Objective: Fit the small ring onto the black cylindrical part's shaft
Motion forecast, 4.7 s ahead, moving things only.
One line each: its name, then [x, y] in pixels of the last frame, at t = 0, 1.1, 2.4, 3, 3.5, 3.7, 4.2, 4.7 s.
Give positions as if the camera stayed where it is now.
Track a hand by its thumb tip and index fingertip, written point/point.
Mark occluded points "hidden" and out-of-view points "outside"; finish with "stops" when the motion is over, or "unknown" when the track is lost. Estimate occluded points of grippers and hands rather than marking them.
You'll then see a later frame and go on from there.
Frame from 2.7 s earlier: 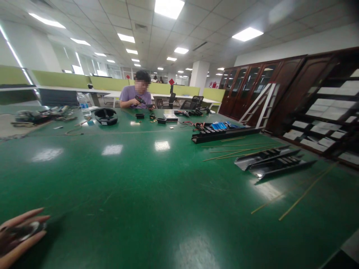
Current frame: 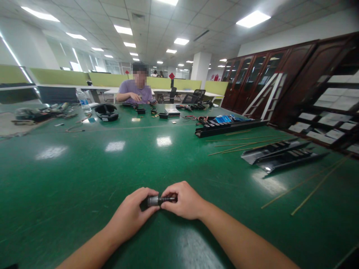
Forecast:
small dark coiled ring: [167, 199] [167, 199] [168, 198] [169, 195] [170, 195] [170, 195] [172, 193] [173, 193]
left hand: [156, 206]/[158, 198] [156, 206]/[158, 198] [155, 204]/[156, 195] [153, 202]/[155, 193] stops
right hand: [163, 206]/[161, 202] [164, 207]/[162, 202] [166, 203]/[165, 200] [166, 201]/[166, 198] [167, 200]/[167, 198] stops

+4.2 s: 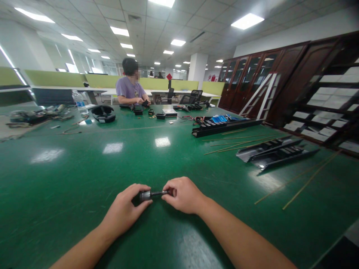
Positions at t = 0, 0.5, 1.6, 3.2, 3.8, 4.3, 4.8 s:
right hand: [164, 198]/[164, 195] [165, 197]/[165, 195] [165, 197]/[165, 195] [167, 196]/[167, 193] [166, 198]/[166, 194] [165, 200]/[164, 196] [160, 206]/[159, 201]

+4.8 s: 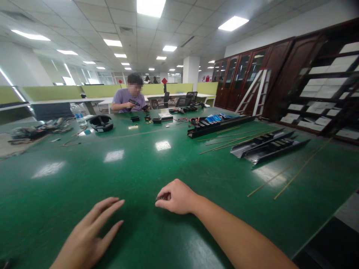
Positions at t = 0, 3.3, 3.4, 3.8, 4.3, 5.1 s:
black cylindrical part with silver collar and shaft: hidden hidden [112, 194] [148, 200] [147, 201] [148, 203]
right hand: [156, 206]/[156, 202] [160, 207]/[158, 205] [161, 203]/[159, 200] [161, 205]/[156, 187] [160, 205]/[155, 194] [157, 207]/[153, 201]

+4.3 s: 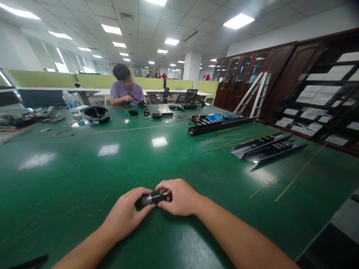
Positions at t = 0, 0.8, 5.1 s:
black cylindrical part with silver collar and shaft: [148, 200] [148, 202] [143, 208]
small dark coiled ring: [162, 197] [163, 199] [155, 207]
right hand: [161, 205]/[156, 194] [158, 207]/[154, 201] [152, 213]/[147, 207]

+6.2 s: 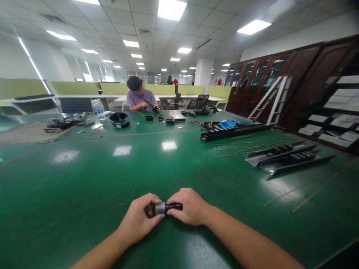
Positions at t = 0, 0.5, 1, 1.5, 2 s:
small dark coiled ring: [173, 205] [173, 204] [173, 204] [175, 202] [178, 200]
left hand: [162, 215]/[161, 207] [162, 212]/[160, 204] [160, 212]/[162, 200] [159, 211]/[161, 199] [159, 209]/[160, 199]
right hand: [169, 214]/[166, 207] [169, 212]/[167, 205] [170, 211]/[168, 204] [172, 209]/[170, 203] [174, 206]/[172, 202]

